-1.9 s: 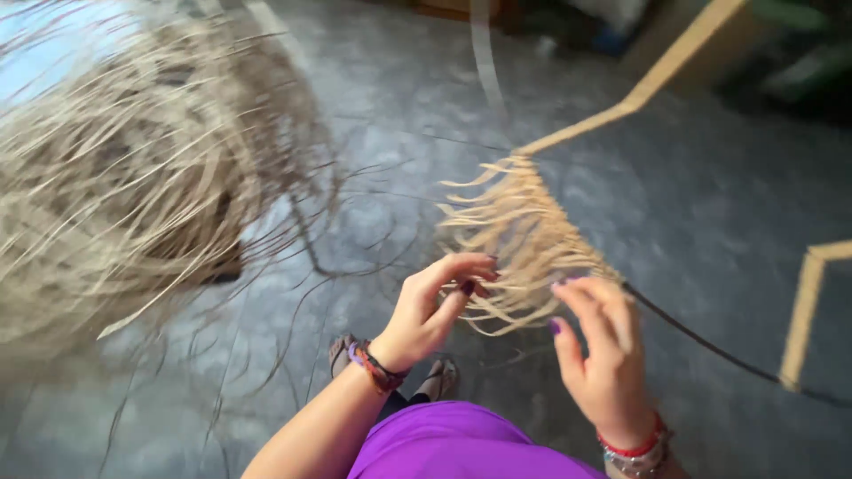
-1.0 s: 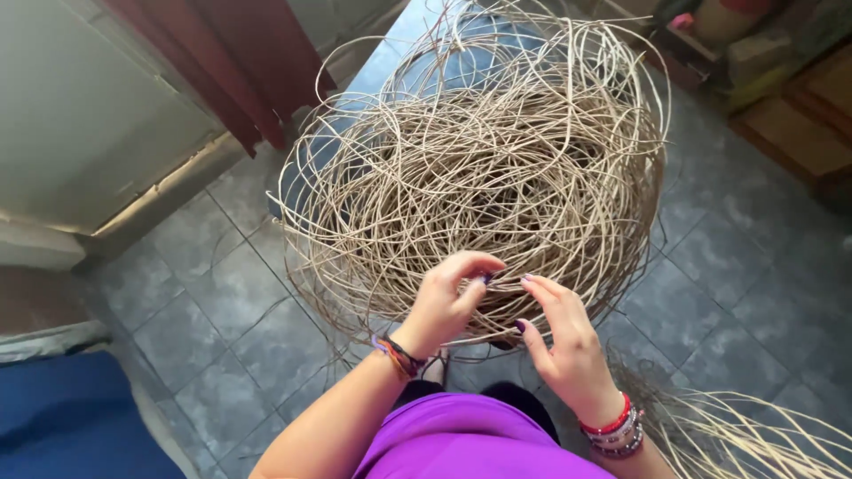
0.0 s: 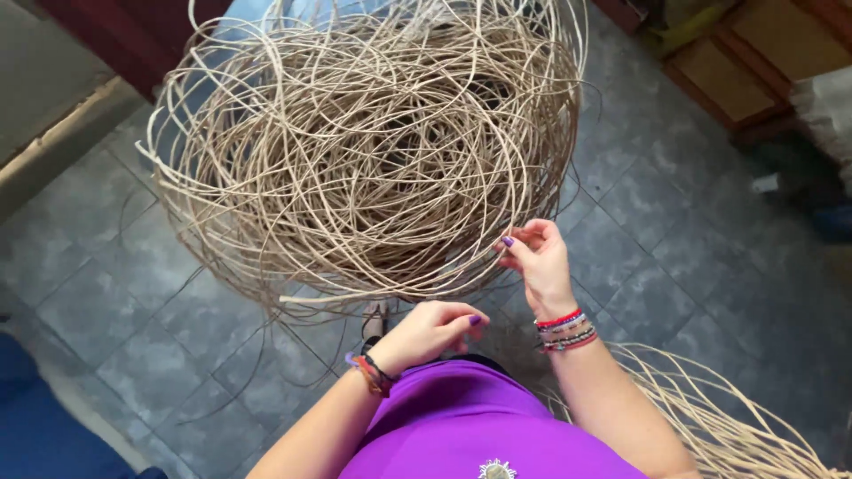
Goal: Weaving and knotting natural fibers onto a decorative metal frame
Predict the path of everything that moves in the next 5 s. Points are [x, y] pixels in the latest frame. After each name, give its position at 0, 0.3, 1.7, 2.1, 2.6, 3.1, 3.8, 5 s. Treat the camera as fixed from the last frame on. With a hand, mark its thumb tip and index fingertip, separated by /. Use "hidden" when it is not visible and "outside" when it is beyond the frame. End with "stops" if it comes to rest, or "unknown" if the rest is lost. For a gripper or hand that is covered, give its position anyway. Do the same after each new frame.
long tan fiber strand: [506, 237] [507, 278] [474, 253] [491, 218] [471, 209] [461, 254] [445, 258] [526, 461]
left hand: [472, 319]/[485, 324] [464, 267]/[489, 245] [493, 283]/[480, 299] [478, 263]/[486, 221] [338, 129]/[364, 139] [463, 288]/[461, 290] [395, 188]/[408, 206] [555, 381]/[562, 402]
right hand: [508, 237]/[524, 228] [537, 233]/[530, 233] [493, 224]/[483, 247] [507, 214]/[482, 220] [532, 236]/[517, 251] [493, 239]/[472, 228] [487, 311]/[468, 296] outside

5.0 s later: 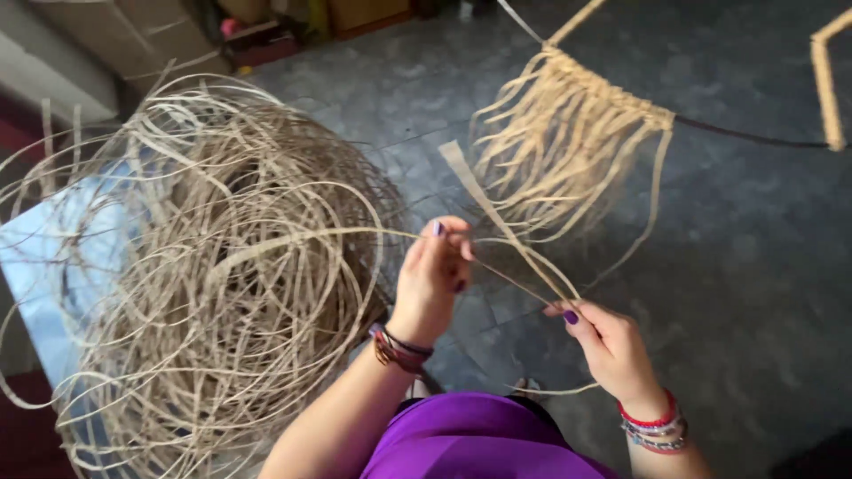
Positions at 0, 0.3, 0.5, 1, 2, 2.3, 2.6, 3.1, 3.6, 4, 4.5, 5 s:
long tan fiber strand: [513, 282] [625, 297] [673, 302] [720, 294] [665, 200] [667, 197] [666, 201] [682, 230] [670, 243] [703, 208] [686, 219] [666, 222]
left hand: [451, 230]/[474, 233] [589, 256]/[617, 268] [639, 252]/[662, 251] [712, 252]/[739, 247] [704, 199]/[736, 214] [679, 153]/[716, 167] [680, 153]/[707, 182] [671, 225]/[683, 208] [647, 243]/[671, 174] [597, 209]/[606, 196] [586, 217]/[589, 215] [586, 209]/[595, 206]
right hand: [567, 313]/[544, 312] [653, 333]/[626, 325] [705, 338]/[674, 328] [738, 340]/[705, 333] [676, 240]/[660, 250] [673, 229]/[660, 247] [672, 227]/[660, 246] [701, 241]/[688, 245] [717, 251]/[711, 254] [785, 238]/[777, 249] [756, 240]/[743, 245] [726, 234]/[709, 235]

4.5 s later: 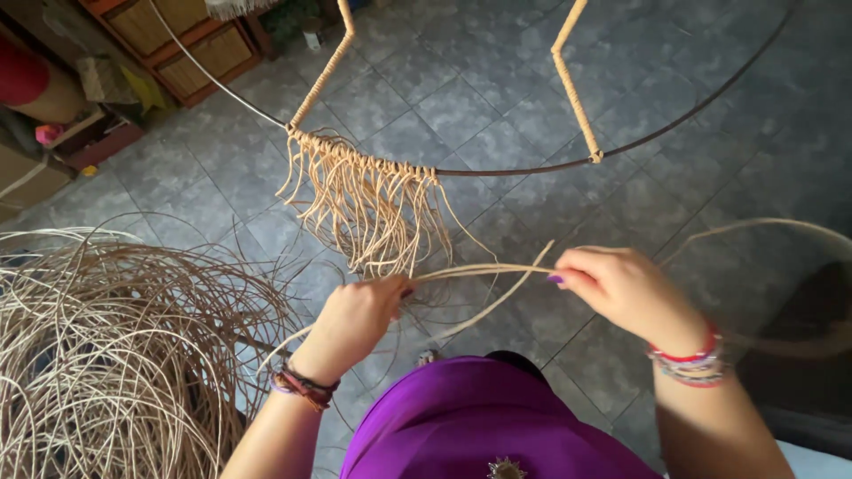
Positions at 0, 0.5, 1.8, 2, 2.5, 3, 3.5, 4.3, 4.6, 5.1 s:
long tan fiber strand: [499, 267] [481, 277] [481, 268] [480, 272] [475, 267] [540, 252] [532, 256] [538, 214] [550, 215] [512, 212]
left hand: [406, 294]/[413, 287] [398, 290]/[412, 279] [418, 253]/[426, 254] [421, 252]/[429, 258] [412, 249]/[423, 252] [464, 277]/[468, 247] [504, 206]/[484, 169] [552, 272]/[542, 280] [542, 192]/[541, 194] [484, 195]/[508, 147]
right hand: [563, 275]/[556, 281] [537, 275]/[526, 276] [537, 274]/[524, 279] [541, 281]/[538, 291] [538, 284]/[527, 282] [605, 192]/[578, 191] [507, 166]/[496, 159] [546, 229]/[528, 232] [549, 229]/[552, 233] [556, 216]/[544, 214]

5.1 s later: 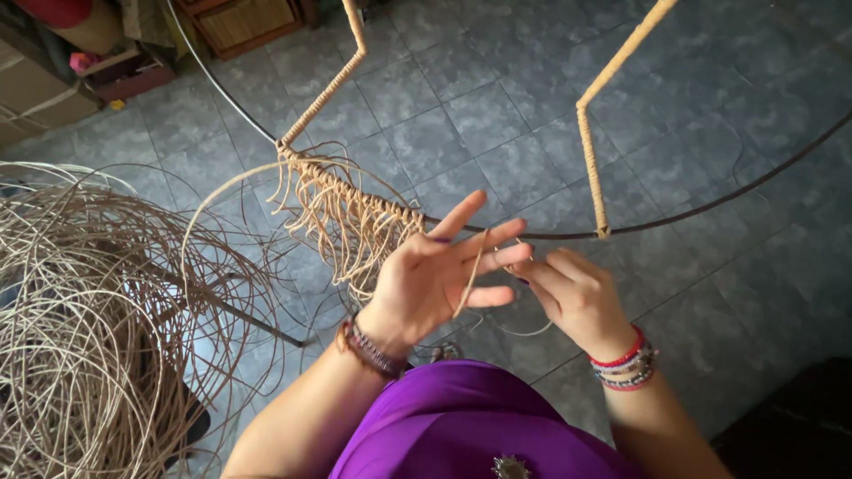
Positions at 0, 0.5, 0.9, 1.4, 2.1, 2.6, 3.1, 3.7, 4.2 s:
long tan fiber strand: [479, 263] [517, 246] [500, 264] [506, 267] [498, 263] [486, 254] [465, 259] [403, 274] [430, 259]
left hand: [445, 246]/[487, 197] [506, 279]/[510, 259] [357, 242]/[349, 265] [479, 238]/[481, 231] [364, 214]/[381, 215] [313, 247]/[333, 214] [379, 224]/[388, 208] [411, 269]/[435, 236] [405, 146]/[396, 191]
right hand: [529, 274]/[517, 270] [524, 263]/[526, 259] [521, 264]/[515, 264] [526, 265]/[518, 263] [530, 265]/[514, 267] [531, 273]/[518, 265] [498, 274]/[480, 276] [440, 271]/[430, 275] [450, 287]/[448, 280]

